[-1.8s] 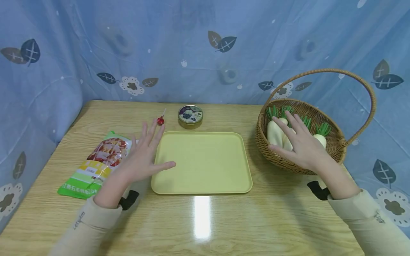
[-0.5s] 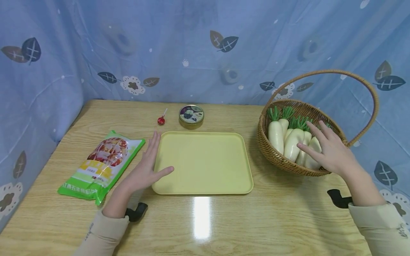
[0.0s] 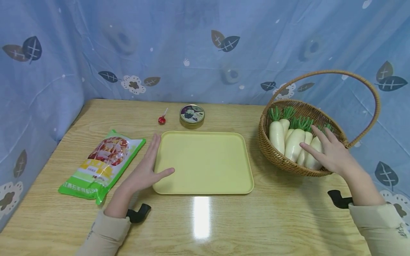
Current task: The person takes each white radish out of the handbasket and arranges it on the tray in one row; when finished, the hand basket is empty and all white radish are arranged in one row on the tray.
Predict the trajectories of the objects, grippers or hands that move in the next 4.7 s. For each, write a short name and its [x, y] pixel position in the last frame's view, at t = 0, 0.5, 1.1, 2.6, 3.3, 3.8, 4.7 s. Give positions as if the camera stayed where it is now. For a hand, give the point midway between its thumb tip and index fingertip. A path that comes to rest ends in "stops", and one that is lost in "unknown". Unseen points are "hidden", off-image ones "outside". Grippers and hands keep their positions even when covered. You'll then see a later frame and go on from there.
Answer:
white radish with green top: [314, 152] [314, 152] [314, 152] [312, 150] [313, 142] [308, 143] [286, 148]
left hand: [166, 152] [169, 158] [169, 164] [169, 170] [170, 170] unknown
right hand: [311, 135] [313, 135] [312, 135] [313, 141] [317, 130] [316, 130] [293, 135]

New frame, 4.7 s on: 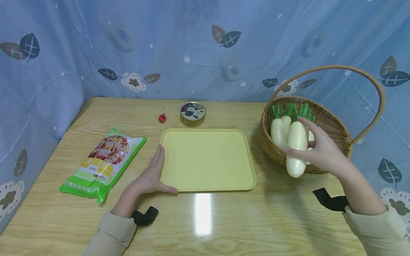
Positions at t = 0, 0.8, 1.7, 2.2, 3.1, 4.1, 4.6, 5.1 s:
white radish with green top: [297, 146] [272, 151] [246, 158] [226, 161] [209, 162] [187, 162] [176, 161] [171, 161]
right hand: [295, 132] [268, 138] [240, 147] [220, 151] [203, 153] [181, 154] [169, 154] [165, 152]

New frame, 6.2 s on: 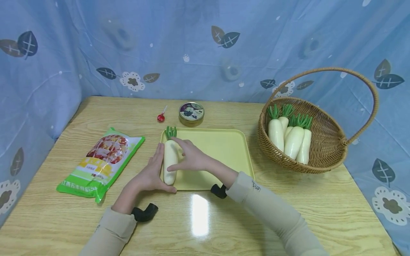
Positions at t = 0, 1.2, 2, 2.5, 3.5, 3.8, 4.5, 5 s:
right hand: [170, 153] [207, 143] [244, 132] [259, 129] [274, 122] [273, 123] [275, 122] [274, 128]

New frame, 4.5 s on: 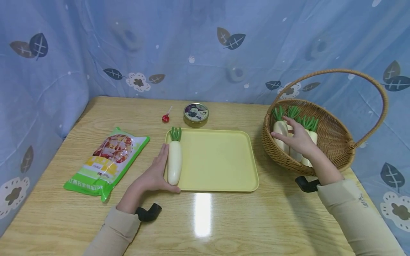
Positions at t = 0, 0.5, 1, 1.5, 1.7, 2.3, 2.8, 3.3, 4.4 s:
white radish with green top: [281, 134] [281, 135] [280, 135] [281, 135] [281, 134] [290, 132] [297, 128] [292, 131] [280, 143]
right hand: [280, 124] [280, 130] [280, 133] [281, 134] [282, 133] [289, 122] [297, 117] [292, 119] [279, 132]

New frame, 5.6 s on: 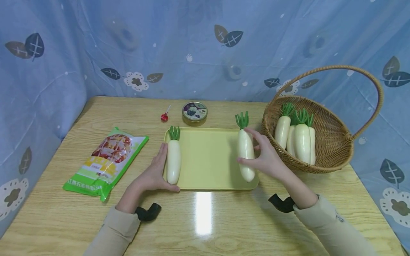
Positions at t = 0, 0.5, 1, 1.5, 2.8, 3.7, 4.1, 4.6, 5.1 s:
white radish with green top: [246, 153] [236, 153] [226, 154] [216, 156] [193, 160] [189, 160] stops
right hand: [242, 144] [233, 146] [222, 146] [212, 148] [188, 153] [183, 155] [184, 154] [187, 153] [200, 150]

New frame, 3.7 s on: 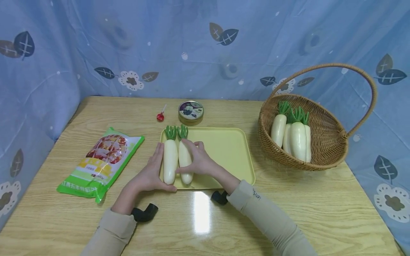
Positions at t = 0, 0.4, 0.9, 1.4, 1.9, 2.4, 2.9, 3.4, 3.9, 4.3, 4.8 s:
right hand: [179, 155] [180, 154] [184, 152] [197, 149] [211, 143] [223, 141] [240, 137] [259, 131] [279, 130] [289, 131] [294, 131]

